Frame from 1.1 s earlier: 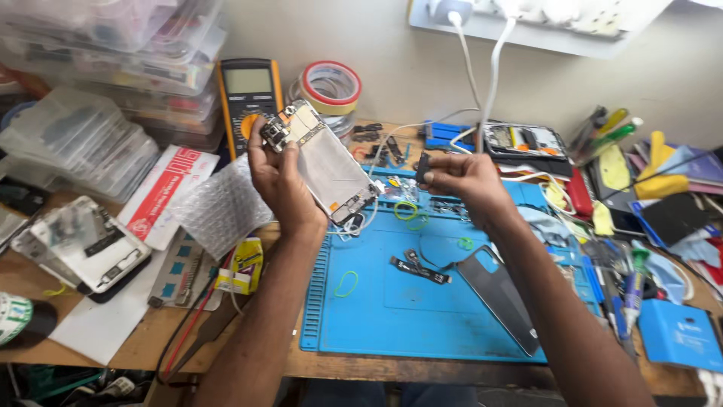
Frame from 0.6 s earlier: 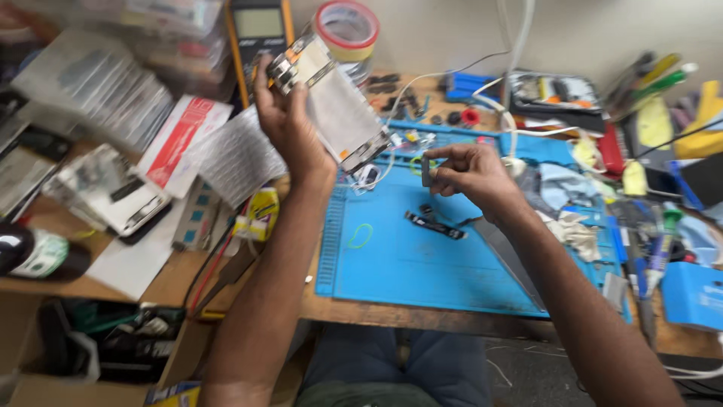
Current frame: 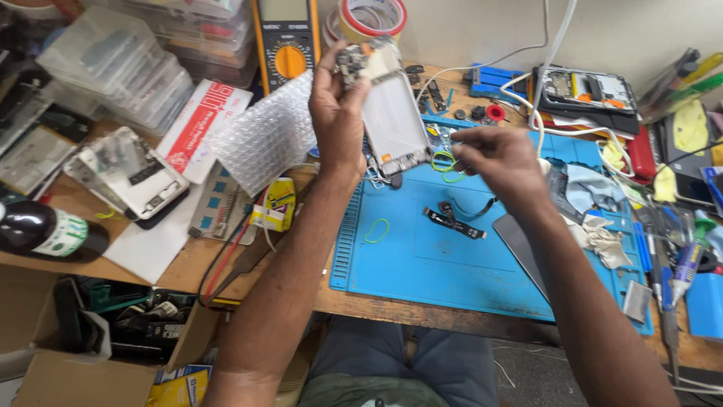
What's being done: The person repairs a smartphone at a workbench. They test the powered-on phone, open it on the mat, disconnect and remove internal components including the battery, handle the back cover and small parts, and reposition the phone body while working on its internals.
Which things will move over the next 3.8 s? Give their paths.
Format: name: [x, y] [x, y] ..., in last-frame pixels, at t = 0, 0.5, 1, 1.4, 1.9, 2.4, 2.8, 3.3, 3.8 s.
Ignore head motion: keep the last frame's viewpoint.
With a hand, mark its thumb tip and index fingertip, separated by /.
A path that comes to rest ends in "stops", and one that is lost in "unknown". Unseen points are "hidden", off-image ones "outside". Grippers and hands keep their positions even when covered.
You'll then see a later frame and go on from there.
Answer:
opened smartphone body: [386, 107] [479, 222] [476, 256] [463, 278] [463, 272] [403, 147] [432, 179] [448, 174] [442, 168]
small black plastic phone part: [461, 147] hidden hidden hidden [409, 76] [415, 77] stops
left hand: [367, 77]/[344, 34] [472, 182]/[471, 162] [475, 203]/[470, 212] [485, 225]/[473, 235] [490, 226]/[481, 234] [371, 98]/[379, 103] [418, 128]/[424, 130] [439, 148]/[455, 144] [428, 142]/[445, 139]
right hand: [454, 149]/[451, 137] [501, 194]/[495, 183] [505, 206]/[496, 195] [506, 183]/[502, 165] [435, 112]/[416, 92] [540, 147]/[536, 132] [461, 220]/[456, 197] [489, 208]/[465, 192] [469, 232]/[466, 199]

